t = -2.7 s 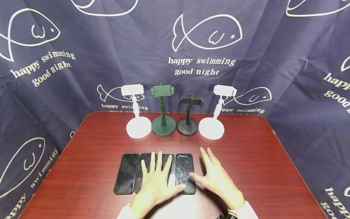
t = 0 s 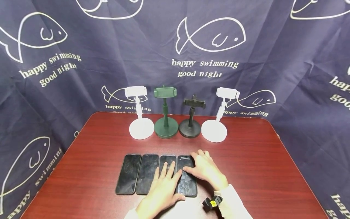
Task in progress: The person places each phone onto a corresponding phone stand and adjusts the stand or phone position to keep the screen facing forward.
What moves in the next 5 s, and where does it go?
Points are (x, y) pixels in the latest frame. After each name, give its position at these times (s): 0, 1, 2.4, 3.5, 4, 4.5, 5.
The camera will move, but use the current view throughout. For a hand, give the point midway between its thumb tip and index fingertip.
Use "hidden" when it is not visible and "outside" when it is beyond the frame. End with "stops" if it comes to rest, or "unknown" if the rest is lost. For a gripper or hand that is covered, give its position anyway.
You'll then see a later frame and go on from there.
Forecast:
black smartphone: (187, 175) (188, 174) (199, 159) (200, 151) (199, 150) (196, 152) (193, 154)
left hand: (187, 185) (188, 186) (196, 159) (201, 158) (196, 155) (196, 155) (193, 157)
right hand: (191, 164) (194, 156) (210, 142) (214, 133) (212, 133) (210, 136) (206, 138)

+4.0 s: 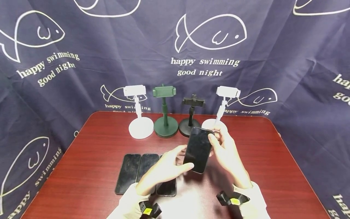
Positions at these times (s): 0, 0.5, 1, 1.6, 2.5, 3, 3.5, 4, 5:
black smartphone: (199, 150) (195, 152) (193, 154) (192, 154) (191, 150) (188, 146) (182, 140) (181, 138) (184, 140)
left hand: (195, 156) (196, 155) (193, 158) (191, 157) (190, 155) (188, 150) (183, 145) (182, 143) (185, 145)
right hand: (212, 133) (210, 136) (206, 138) (204, 137) (202, 139) (195, 142) (189, 150) (190, 151) (194, 146)

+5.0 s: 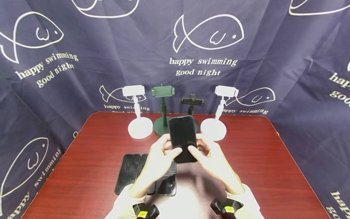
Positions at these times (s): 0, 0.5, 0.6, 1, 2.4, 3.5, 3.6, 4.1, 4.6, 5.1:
black smartphone: (183, 139) (186, 141) (185, 141) (184, 142) (192, 129) (240, 116) (243, 115) (248, 110) (247, 109) (241, 108)
left hand: (184, 144) (186, 145) (184, 144) (181, 143) (182, 143) (186, 143) (188, 143) (200, 137) (208, 128) (219, 114)
right hand: (192, 145) (195, 143) (195, 144) (194, 146) (198, 141) (245, 128) (248, 127) (254, 122) (252, 122) (247, 120)

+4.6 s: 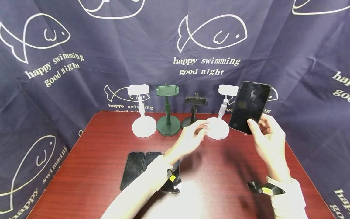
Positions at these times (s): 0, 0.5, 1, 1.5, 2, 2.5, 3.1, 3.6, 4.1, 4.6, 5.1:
black smartphone: (250, 108) (245, 107) (242, 101) (239, 93) (240, 88) (236, 87) (234, 86) stops
white phone stand: (223, 111) (223, 111) (223, 111) (223, 111) (223, 111) (223, 111) (222, 121) (221, 119) (222, 116) stops
left hand: (212, 127) (222, 113) (230, 104) (230, 94) (229, 89) stops
right hand: (255, 120) (251, 118) (249, 111) (245, 103) (245, 97) (243, 94) (240, 92) (239, 91) (239, 91) (241, 92) (244, 90)

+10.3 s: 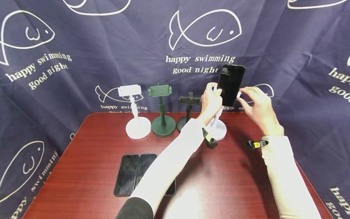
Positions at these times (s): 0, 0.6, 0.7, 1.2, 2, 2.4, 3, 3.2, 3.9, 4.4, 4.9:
white phone stand: (219, 113) (220, 114) (220, 114) (219, 113) (219, 114) (219, 116) (220, 120) (220, 116) stops
left hand: (223, 88) (223, 88) (223, 88) (223, 88) (224, 88) (223, 88) (222, 90) (221, 93) (220, 102) (217, 111) (210, 119)
right hand: (244, 94) (240, 91) (239, 91) (239, 92) (239, 91) (238, 91) (237, 92) (237, 92) (235, 108) (226, 116) (211, 127)

